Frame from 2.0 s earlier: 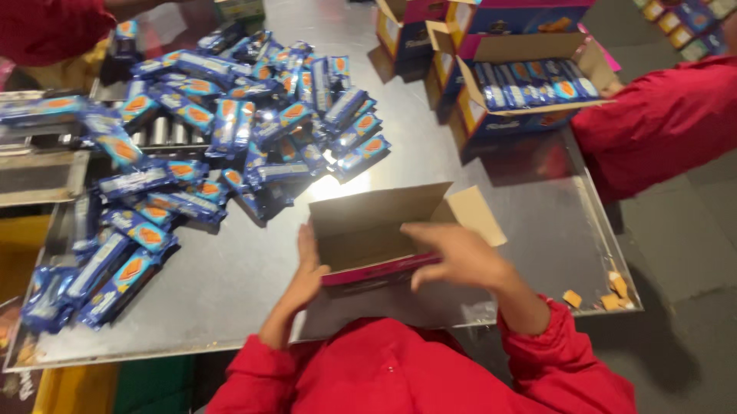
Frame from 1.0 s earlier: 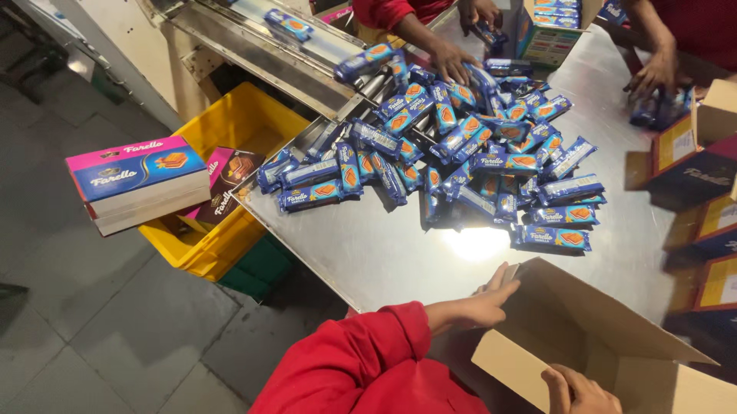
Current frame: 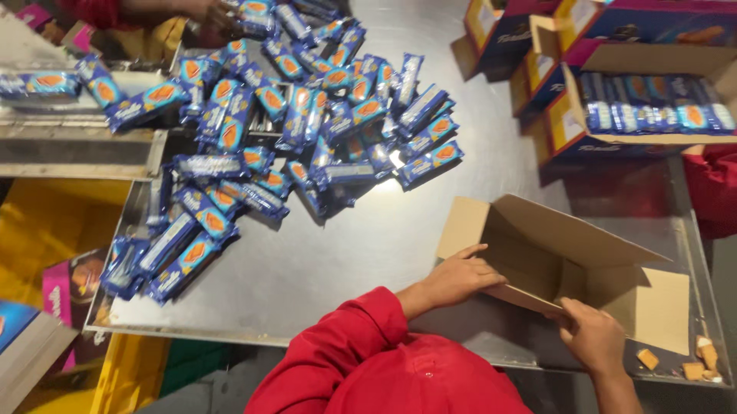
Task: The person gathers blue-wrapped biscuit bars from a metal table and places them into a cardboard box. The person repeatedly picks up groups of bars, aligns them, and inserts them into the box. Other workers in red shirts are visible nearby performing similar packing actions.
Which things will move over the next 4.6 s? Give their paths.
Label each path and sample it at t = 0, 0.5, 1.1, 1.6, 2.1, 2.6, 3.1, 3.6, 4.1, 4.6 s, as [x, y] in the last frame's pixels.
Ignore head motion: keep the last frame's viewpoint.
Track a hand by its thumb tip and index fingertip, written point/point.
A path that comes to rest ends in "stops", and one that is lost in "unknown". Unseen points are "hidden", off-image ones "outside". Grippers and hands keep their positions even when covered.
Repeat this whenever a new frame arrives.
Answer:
open cardboard box: [561, 267] [620, 260] [620, 260] [620, 260] [620, 260] [620, 260] [620, 260] [620, 260] [598, 249] [582, 280]
bunch of blue biscuit bars: [417, 138] [417, 138] [411, 140] [421, 247] [442, 242] [420, 264] [400, 272] [394, 277] [413, 279] [413, 279]
left hand: [485, 286]/[496, 280] [357, 129]/[346, 98] [409, 145]/[401, 118] [418, 236]/[424, 213] [421, 290]/[425, 273] [383, 272]/[366, 249] [366, 251]/[338, 230] [310, 281]/[302, 276] [389, 333]/[429, 310] unknown
right hand: [563, 324]/[565, 300] [475, 201]/[467, 184] [419, 118]/[426, 106] [417, 293]/[438, 239] [433, 245]/[469, 217] [413, 278]/[453, 239] [410, 297]/[438, 251] [415, 299]/[436, 252] [527, 261]/[561, 247] [519, 310]/[526, 295]

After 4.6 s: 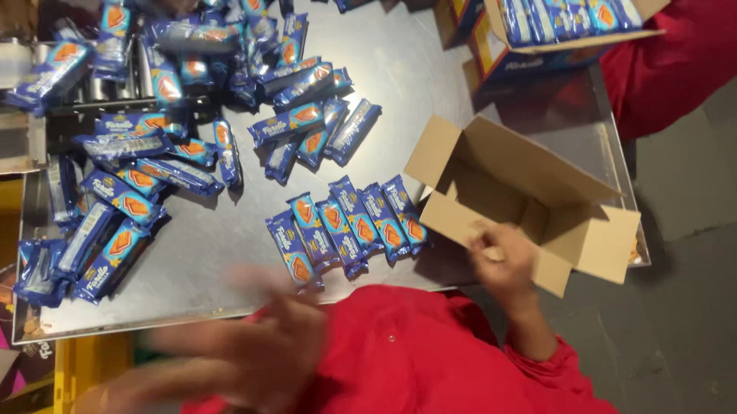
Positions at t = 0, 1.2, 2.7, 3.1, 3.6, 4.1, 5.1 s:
open cardboard box: [521, 207] [540, 184] stops
bunch of blue biscuit bars: [348, 230] [336, 207] [473, 166] [514, 171] [502, 175] [511, 196] [518, 188]
right hand: [459, 245]/[465, 229] [349, 198]/[364, 164] [495, 244]/[556, 167] [533, 213]/[559, 172] [510, 209]/[528, 167] [547, 233]/[536, 189] [447, 184]/[446, 158]

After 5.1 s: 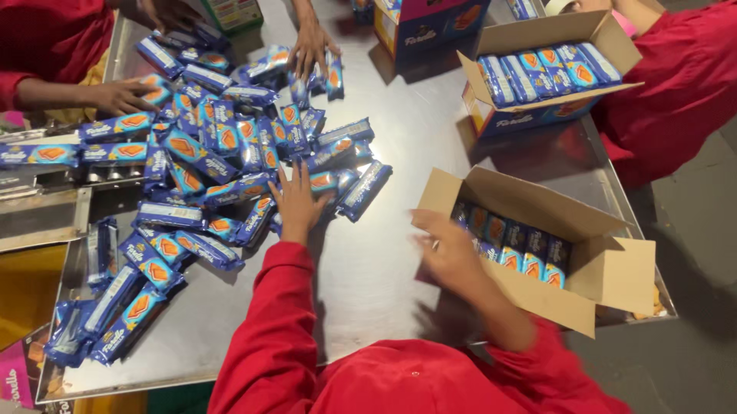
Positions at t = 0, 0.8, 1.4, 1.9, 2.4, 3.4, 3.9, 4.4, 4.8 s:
bunch of blue biscuit bars: [322, 186] [316, 253] [318, 253] [321, 274] [270, 299] [284, 295] [279, 297] [413, 226] [526, 213]
left hand: [336, 190]/[308, 157] [278, 256]/[261, 250] [330, 289]/[298, 260] [321, 291]/[304, 273] [308, 294]/[263, 269] [299, 336]/[246, 302] [288, 347]/[259, 297] [379, 292]/[373, 227] [487, 234]/[495, 186]
right hand: [421, 241]/[419, 216] [345, 245]/[354, 215] [335, 258]/[329, 225] [350, 267]/[364, 240] [317, 246]/[318, 220] [319, 297]/[352, 250] [322, 327]/[306, 271] [451, 291]/[469, 223] [549, 259]/[566, 206]

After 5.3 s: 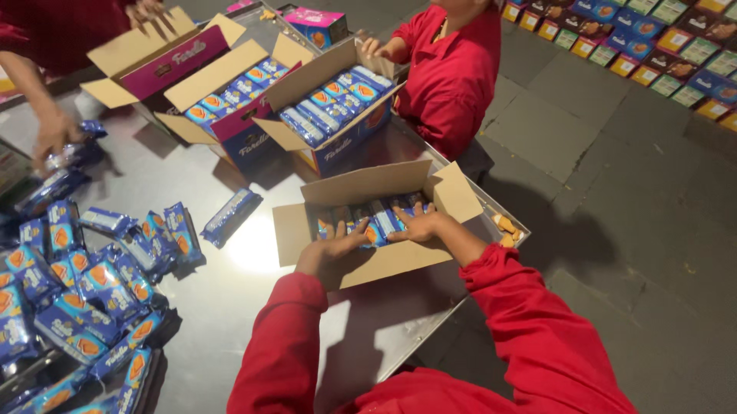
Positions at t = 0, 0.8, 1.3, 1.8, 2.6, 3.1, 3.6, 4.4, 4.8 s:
bunch of blue biscuit bars: [374, 222] [395, 226] [385, 239] stops
bunch of blue biscuit bars: hidden hidden outside [217, 383] [220, 375] [235, 381] outside outside outside
left hand: [360, 245]/[369, 219] [384, 249]/[381, 236] [135, 394]/[86, 401] outside/[184, 400] [177, 412]/outside [240, 406]/[227, 375] outside outside [219, 367]/[197, 349]
right hand: [389, 238]/[395, 204] [428, 240]/[421, 213] [213, 387]/[174, 357] [275, 362]/[248, 329] [257, 336]/[246, 301] [253, 347]/[229, 311] [206, 406]/[187, 379] [280, 338]/[281, 309] [257, 322]/[249, 272]

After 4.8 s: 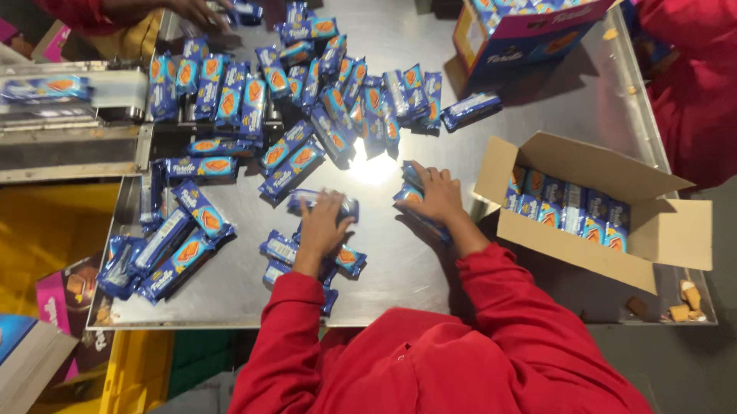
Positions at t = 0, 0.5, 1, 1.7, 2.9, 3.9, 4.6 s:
bunch of blue biscuit bars: [320, 247] [344, 244] [335, 253] [344, 244] [416, 218] [564, 185] [564, 178]
left hand: [355, 222]/[345, 198] [386, 248]/[372, 230] [332, 264]/[299, 244] [341, 277]/[310, 247] [386, 279]/[364, 226] [560, 217]/[556, 161] [548, 207]/[557, 191]
right hand: [401, 207]/[415, 164] [412, 247]/[430, 193] [368, 224]/[388, 179] [345, 270]/[350, 212] [452, 283]/[466, 217] [574, 226]/[600, 182] [570, 216]/[581, 177]

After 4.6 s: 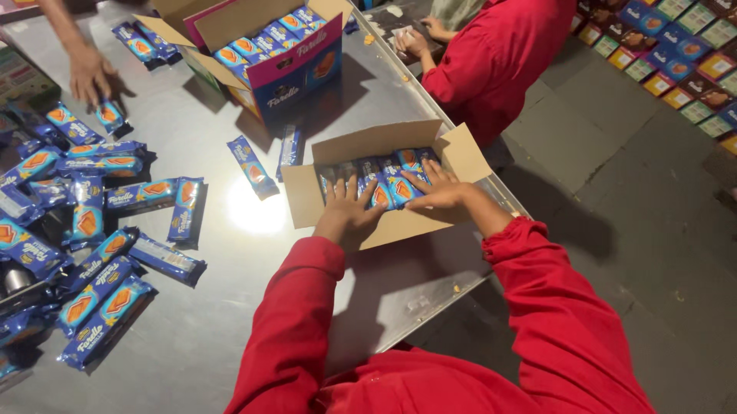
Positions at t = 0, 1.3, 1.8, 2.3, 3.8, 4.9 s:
bunch of blue biscuit bars: [382, 184] [386, 233] stops
bunch of blue biscuit bars: hidden [166, 293] [196, 384] [192, 400] [218, 356] [229, 351]
left hand: [376, 217]/[380, 199] [194, 312]/[139, 289] [240, 404]/[194, 378] outside [191, 376]/[135, 379] [251, 373]/[201, 363]
right hand: [407, 210]/[402, 174] [242, 303]/[229, 266] [190, 343]/[175, 327] outside/[170, 395] [233, 353]/[232, 307] [241, 339]/[230, 307]

